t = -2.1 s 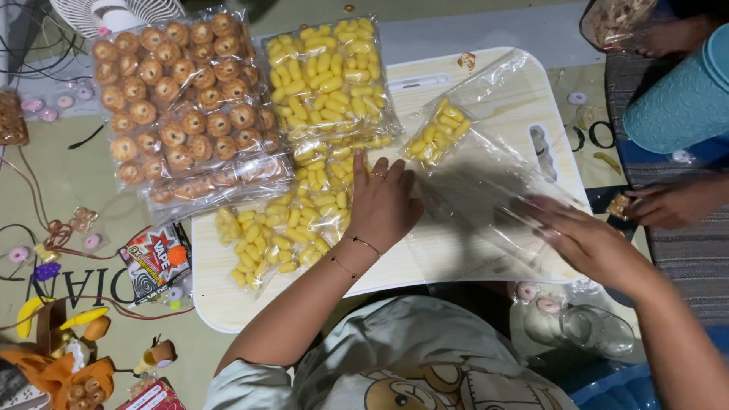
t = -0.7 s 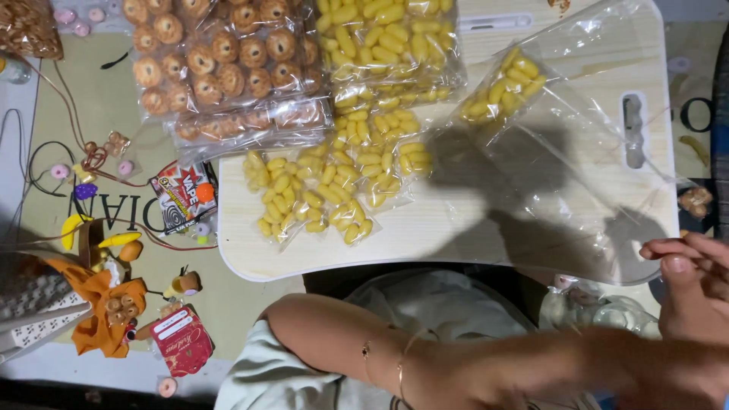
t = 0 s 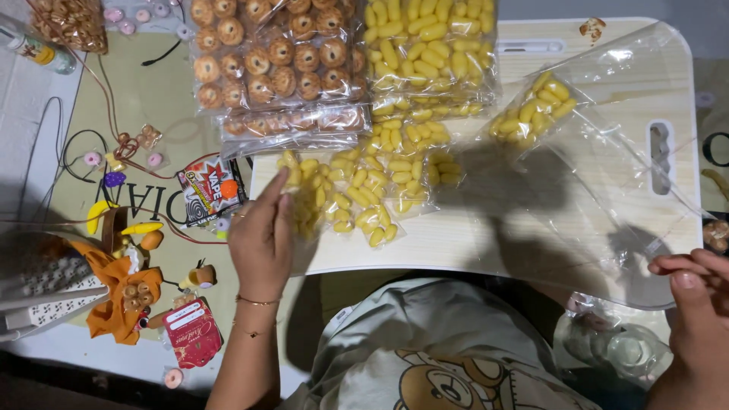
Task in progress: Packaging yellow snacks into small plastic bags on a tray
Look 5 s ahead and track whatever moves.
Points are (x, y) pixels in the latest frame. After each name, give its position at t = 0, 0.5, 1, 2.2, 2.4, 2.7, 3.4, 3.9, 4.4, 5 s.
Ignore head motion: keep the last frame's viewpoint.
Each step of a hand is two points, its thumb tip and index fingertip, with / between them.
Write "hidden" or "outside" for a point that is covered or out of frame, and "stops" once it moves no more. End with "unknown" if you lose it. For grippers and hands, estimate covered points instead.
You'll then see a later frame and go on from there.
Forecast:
large clear plastic bag: (587, 177) (574, 168) (592, 169) (600, 165) (612, 165) (592, 162) (596, 165) (594, 166) (586, 171) (583, 168)
small packet of yellow snacks: (367, 186) (375, 182) (378, 176) (597, 279) outside (727, 294) (616, 226) (605, 225) (575, 212) (540, 209)
left hand: (291, 202)/(287, 175) (381, 197)/(379, 151) (390, 187)/(378, 160) (587, 285)/(598, 248) (647, 280)/(650, 213) (594, 250)/(604, 200) (606, 245)/(627, 203) (556, 201)/(556, 149) (512, 181)/(518, 131) (505, 163)/(518, 137)
right hand: (681, 272)/(697, 254) (632, 277)/(640, 259) (610, 285)/(611, 267) (638, 284)/(634, 277) outside outside (628, 260)/(639, 241) (604, 257)/(605, 237) (590, 266)/(600, 217) (557, 233)/(551, 211)

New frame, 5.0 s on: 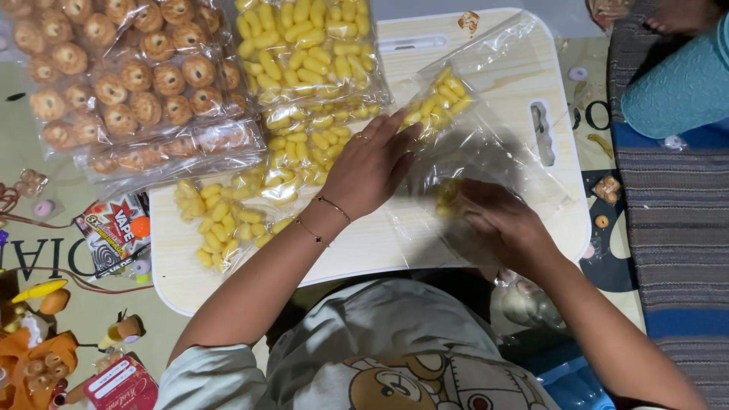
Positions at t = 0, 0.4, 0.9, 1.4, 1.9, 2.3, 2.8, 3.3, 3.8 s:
small packet of yellow snacks: (450, 197) (429, 183) (436, 182) (430, 181) (425, 177) (415, 170) (414, 165) (413, 166) hidden
left hand: (410, 159)/(418, 132) (417, 174)/(419, 132) (413, 190)/(422, 137) (413, 193)/(424, 136) (425, 203)/(425, 135) (426, 204)/(425, 137) (421, 205)/(427, 137) (425, 208)/(426, 139) (438, 205)/(432, 140)
right hand: (467, 218)/(458, 198) (449, 206)/(433, 178) (459, 225)/(447, 195) (444, 197)/(431, 183) (441, 197)/(445, 195) (447, 201)/(445, 176) (456, 195)/(444, 171) (437, 195)/(440, 167) (435, 189)/(431, 154)

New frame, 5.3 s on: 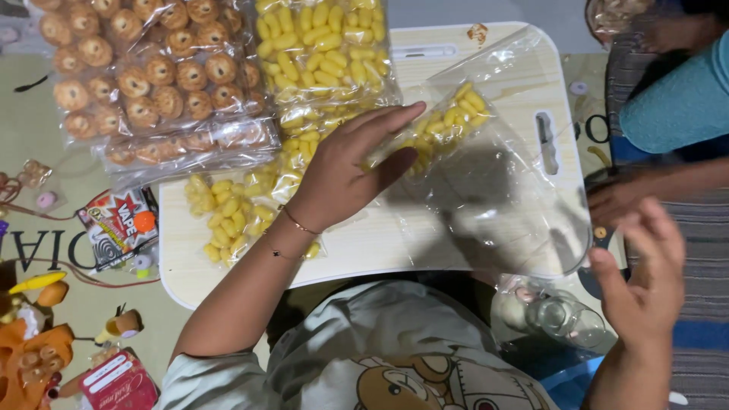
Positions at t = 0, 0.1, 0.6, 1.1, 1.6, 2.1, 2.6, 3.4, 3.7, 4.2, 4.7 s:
large clear plastic bag: (492, 165) (492, 165) (492, 165) (492, 165) (492, 165) (492, 165) (492, 165) (481, 170) (477, 165) (476, 167) (483, 165)
small packet of yellow snacks: (200, 195) (200, 195) (200, 195) (200, 195) (181, 209) (423, 257) (419, 265) (598, 224) (633, 237) (544, 249) hidden
left hand: (410, 155)/(419, 109) (374, 155)/(376, 107) (197, 227)/(196, 221) (167, 214)/(152, 200) (197, 217)/(168, 217) (420, 283)/(416, 246) (405, 256)/(415, 255) (501, 273)/(507, 229) (518, 262)/(524, 207) (534, 248)/(546, 207) (532, 249)/(542, 194)
right hand: (606, 253)/(616, 245) (595, 249)/(650, 213) (557, 230)/(561, 218) (541, 226)/(542, 216) (533, 227)/(533, 219) (436, 258)/(430, 240) (442, 254)/(434, 250) (598, 240)/(654, 221) (644, 252)/(689, 231) (559, 257)/(563, 232) (517, 241)/(516, 225)

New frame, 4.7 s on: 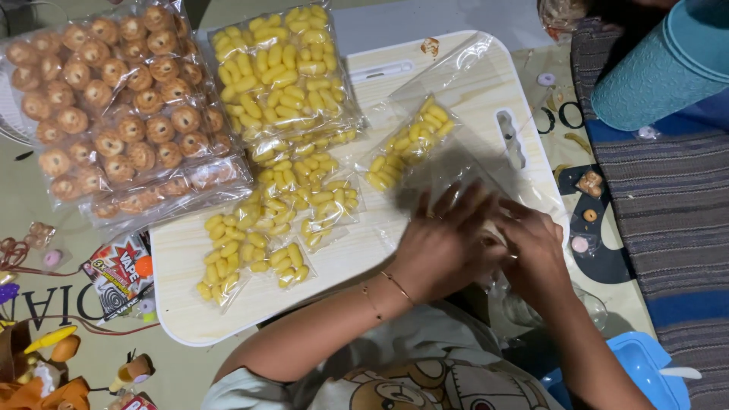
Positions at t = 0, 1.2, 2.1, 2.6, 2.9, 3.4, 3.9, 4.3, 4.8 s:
small packet of yellow snacks: hidden (433, 195) (406, 194) hidden hidden hidden hidden hidden (342, 204)
left hand: (497, 249)/(497, 195) (389, 186)/(388, 160) (399, 193)/(403, 165) (402, 197)/(403, 160) (402, 194)/(403, 158) (403, 197)/(404, 157) (396, 195)/(399, 155) (382, 184)/(404, 159) (191, 270)/(201, 246)
right hand: (491, 241)/(487, 226) (434, 213)/(430, 171) (427, 208)/(410, 184) (438, 203)/(428, 178) (423, 205)/(415, 180) (421, 209)/(406, 186) (430, 232)/(414, 206) (542, 254)/(536, 238) (497, 287)/(494, 285)

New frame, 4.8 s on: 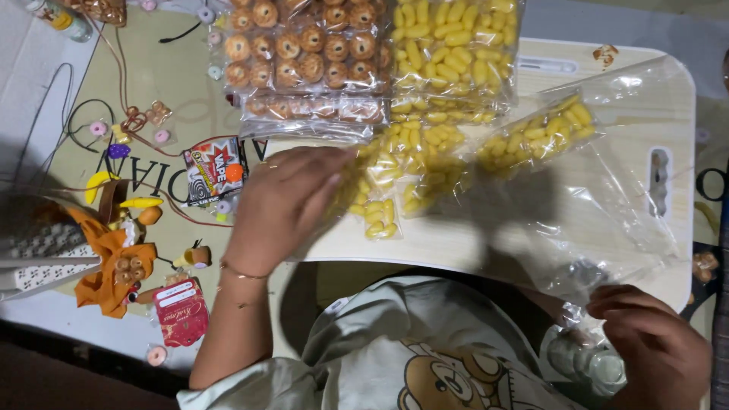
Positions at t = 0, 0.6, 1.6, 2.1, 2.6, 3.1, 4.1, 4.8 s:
large clear plastic bag: (569, 199) (569, 199) (569, 199) (569, 199) (569, 199) (569, 199) (578, 178) (578, 184)
small packet of yellow snacks: (316, 206) (320, 206) (497, 232) (478, 242) (483, 245) (509, 261) (608, 261) (596, 243)
left hand: (337, 182)/(352, 163) (321, 227)/(301, 203) (497, 240)/(492, 225) (481, 239)/(480, 226) (492, 247)/(486, 228) (497, 254)/(505, 237) (575, 262)/(603, 198) (572, 145)/(589, 110)
right hand: (610, 320)/(607, 317) (397, 264)/(386, 247) (517, 231)/(515, 213) (496, 246)/(492, 225) (499, 252)/(495, 235) (525, 271)/(523, 255) (638, 282)/(640, 275) (600, 281)/(606, 247)

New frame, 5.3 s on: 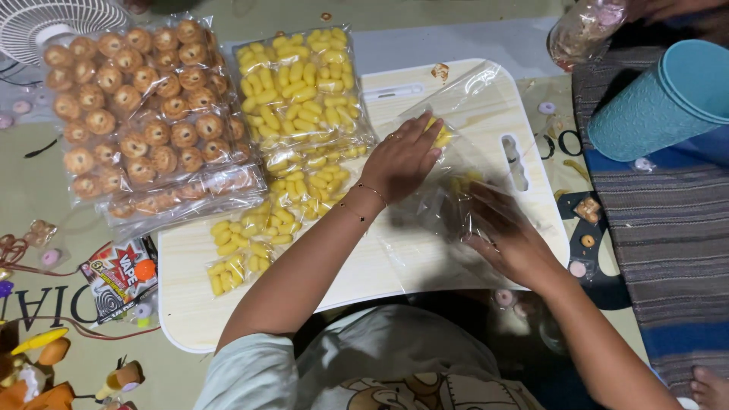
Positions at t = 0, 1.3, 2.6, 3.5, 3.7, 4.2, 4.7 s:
large clear plastic bag: (456, 188) (450, 189) (451, 187) (456, 188) (456, 188) (450, 190) (439, 191)
small packet of yellow snacks: (465, 186) (450, 181) (461, 161) (466, 161) (465, 159) (450, 161) (450, 161)
left hand: (438, 153)/(440, 123) (444, 157)/(449, 131) (444, 159)/(459, 132) (448, 175)/(462, 158) (450, 180)/(461, 159) (442, 169)/(457, 148) (432, 124)/(466, 108)
right hand: (464, 238)/(465, 211) (470, 241)/(463, 228) (459, 219)/(453, 209) (451, 208)/(461, 191) (457, 211)/(465, 187) (478, 244)/(465, 220) (521, 265)/(511, 256)

